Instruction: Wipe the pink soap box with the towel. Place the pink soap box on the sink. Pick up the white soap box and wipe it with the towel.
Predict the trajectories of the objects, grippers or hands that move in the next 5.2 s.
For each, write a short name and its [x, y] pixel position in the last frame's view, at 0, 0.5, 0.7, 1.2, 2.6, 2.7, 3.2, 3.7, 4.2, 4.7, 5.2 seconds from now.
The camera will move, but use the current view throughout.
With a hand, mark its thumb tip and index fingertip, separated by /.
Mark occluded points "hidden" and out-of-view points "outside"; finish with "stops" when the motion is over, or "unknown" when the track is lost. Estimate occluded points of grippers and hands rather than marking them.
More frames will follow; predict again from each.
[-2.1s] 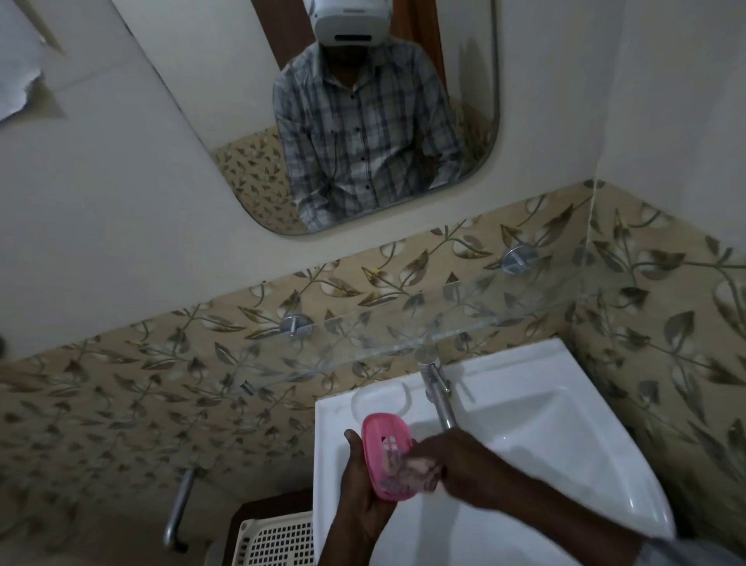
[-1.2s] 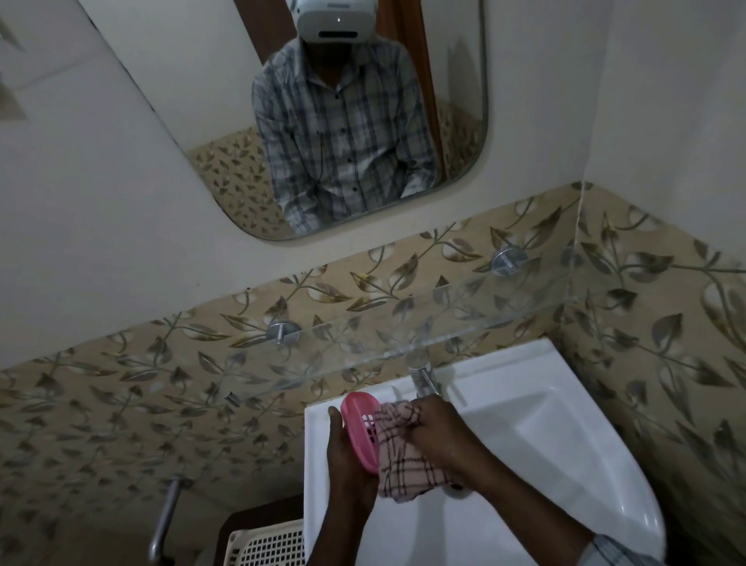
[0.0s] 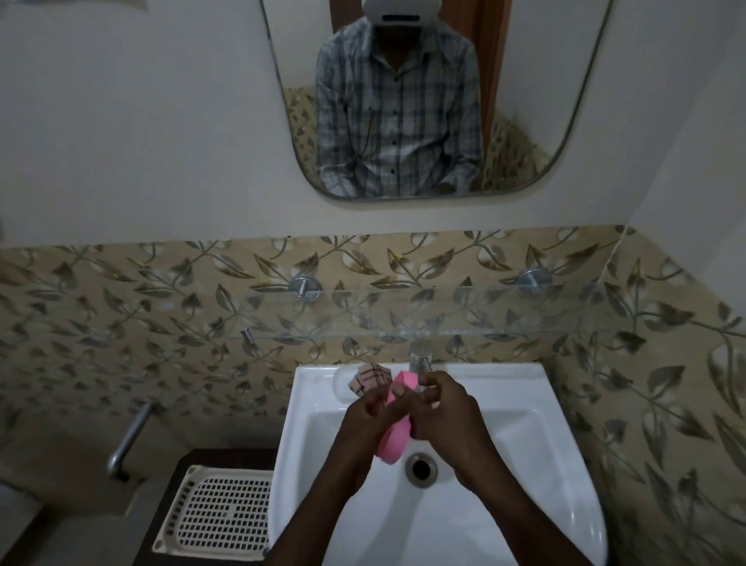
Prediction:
pink soap box base: [399, 418] [401, 402] [405, 398] [481, 384] [488, 385] stops
white soap box lid with floral print: [349, 383] [349, 383] [349, 383] [349, 383] [349, 383] [366, 383] [366, 401] [370, 408] [372, 408] stops
pink plaid towel: [371, 380] [353, 394] [363, 385] [362, 421] [457, 412] [458, 415] [449, 410] [455, 414] [457, 411] [463, 411] [414, 412]
left hand: [406, 392]/[405, 390] [391, 407]/[388, 405] [389, 395]/[396, 397] [362, 431]/[356, 417] [357, 405]/[338, 357] [360, 405]/[341, 360] [364, 432]/[342, 388] [359, 435]/[359, 384] [342, 435]/[384, 391] [354, 445]/[383, 392] [384, 401]/[380, 380]
right hand: [397, 392]/[413, 377] [393, 423]/[417, 377] [396, 432]/[423, 375] [502, 393]/[485, 353] [455, 418]/[454, 405] [455, 420]/[455, 408] [447, 416]/[446, 401] [455, 419]/[453, 404] [457, 411]/[455, 399] [464, 405]/[456, 393] [411, 420]/[412, 395]

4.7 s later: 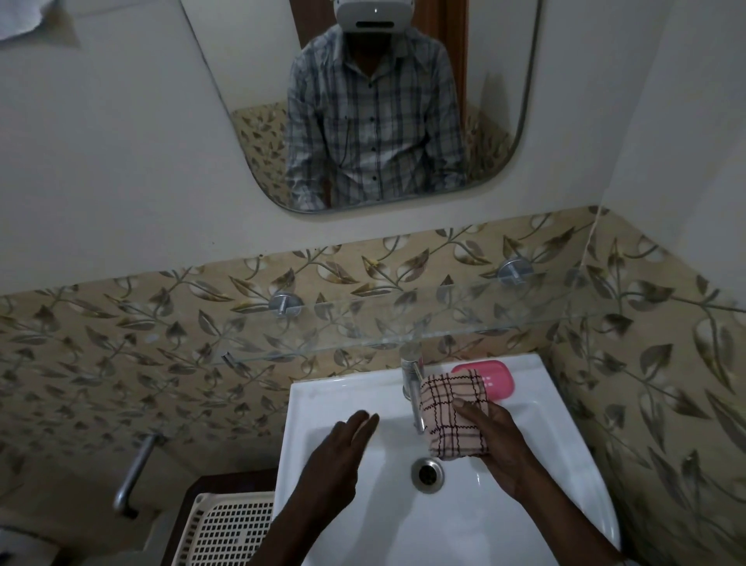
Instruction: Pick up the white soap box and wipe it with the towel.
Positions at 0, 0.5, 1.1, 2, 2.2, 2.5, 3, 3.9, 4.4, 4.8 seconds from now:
white soap box lid with floral print: [361, 420] [364, 421] [366, 428] [379, 442] [379, 422] [374, 445] [367, 429] [375, 460] [372, 434] [371, 436]
pink plaid towel: [455, 413] [405, 420] [411, 391] [391, 454] [399, 461] [396, 430] [382, 444] [381, 436] [386, 434] [384, 447]
left hand: [349, 459]/[372, 402] [373, 412]/[369, 389] [350, 393]/[381, 409] [372, 400]/[395, 425] [364, 387]/[385, 391] [378, 410]/[368, 385] [371, 398]/[402, 409] [368, 422]/[391, 426] [380, 415]/[402, 428] [381, 409]/[402, 424]
right hand: [455, 407]/[448, 395] [403, 428]/[402, 402] [403, 398]/[400, 369] [385, 451]/[380, 451] [390, 418]/[382, 418] [372, 420]/[388, 377] [391, 450]/[375, 388] [396, 450]/[375, 425] [403, 459]/[380, 442] [397, 445]/[376, 437]

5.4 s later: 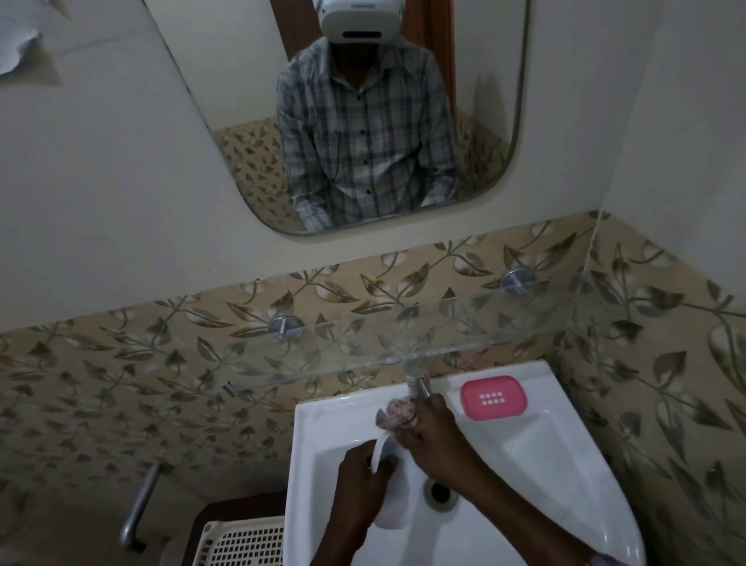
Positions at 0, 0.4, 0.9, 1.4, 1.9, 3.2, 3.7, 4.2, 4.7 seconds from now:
white soap box lid with floral print: [390, 481] [390, 519] [375, 471] [386, 476] [381, 461] [362, 442] [373, 470] [348, 433] [306, 465]
pink plaid towel: [399, 415] [371, 465] [398, 436] [374, 427] [398, 424] [390, 426] [359, 409] [386, 478] [402, 465]
left hand: [391, 458]/[403, 450] [379, 467]/[389, 478] [363, 445]/[365, 437] [374, 446]/[373, 457] [368, 442]/[373, 437] [339, 402]/[335, 427] [337, 427]/[370, 427] [333, 408]/[329, 401] [296, 453]/[310, 438]
right hand: [396, 432]/[397, 409] [394, 474]/[368, 429] [390, 463]/[385, 430] [381, 443]/[374, 410] [391, 435]/[392, 413] [387, 443]/[388, 412] [355, 400]/[362, 397] [396, 419]/[373, 446] [392, 469]/[386, 455]

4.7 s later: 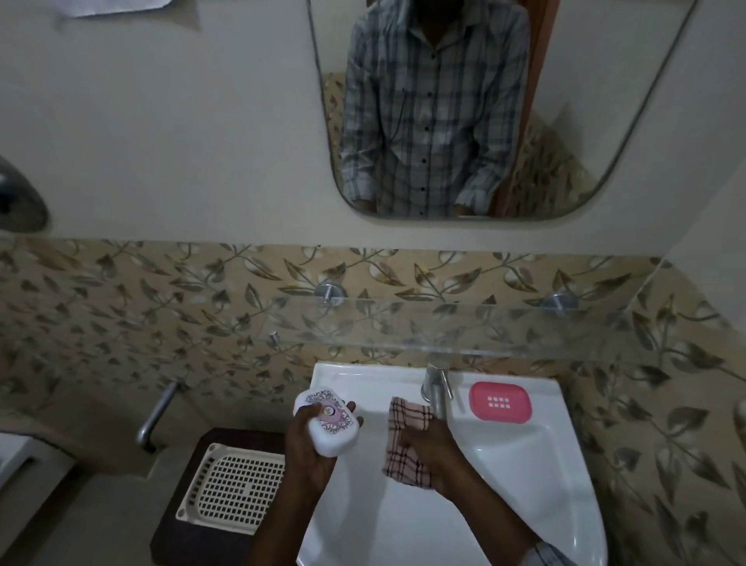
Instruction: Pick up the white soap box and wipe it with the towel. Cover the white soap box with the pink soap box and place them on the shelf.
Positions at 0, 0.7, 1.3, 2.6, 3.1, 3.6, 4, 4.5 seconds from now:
pink soap box base: [500, 403] [500, 403] [500, 403] [434, 430] [424, 417] [427, 422] [431, 427] [452, 337]
white soap box lid with floral print: [328, 421] [332, 443] [405, 407] [416, 429] [407, 417] [405, 424] [430, 397] [451, 310]
pink plaid towel: [409, 441] [379, 387] stops
left hand: [322, 409]/[333, 399] [328, 435]/[332, 420] [422, 399]/[414, 400] [427, 420]/[421, 408] [414, 405]/[418, 395] [394, 410]/[393, 390] [414, 394]/[404, 380] [436, 306]/[426, 307]
right hand: [402, 442]/[397, 429] [363, 394]/[377, 371] [402, 431]/[409, 399] [434, 408]/[433, 403] [422, 403]/[420, 386] [415, 410]/[409, 410] [467, 398]/[468, 386] [482, 312]/[490, 303]

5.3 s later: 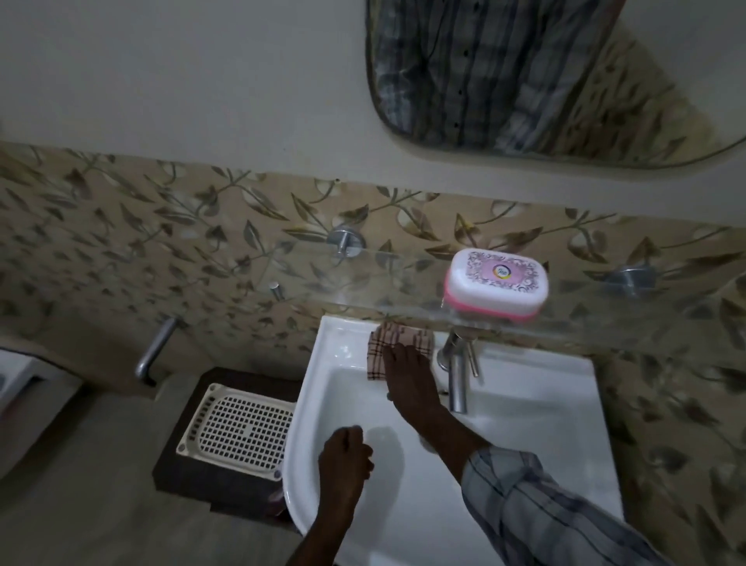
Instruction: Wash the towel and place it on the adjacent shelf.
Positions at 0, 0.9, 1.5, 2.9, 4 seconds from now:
pink plaid towel: [399, 350] [400, 401] [459, 402] [375, 421] [236, 426]
left hand: [356, 432]/[367, 445] [421, 395]/[417, 364] [473, 429]/[435, 369] [316, 408]/[332, 412] [208, 417]/[208, 411]
right hand: [395, 385]/[391, 355] [433, 386]/[416, 377] [447, 382]/[442, 380] [427, 409]/[418, 399] [266, 429]/[280, 420]

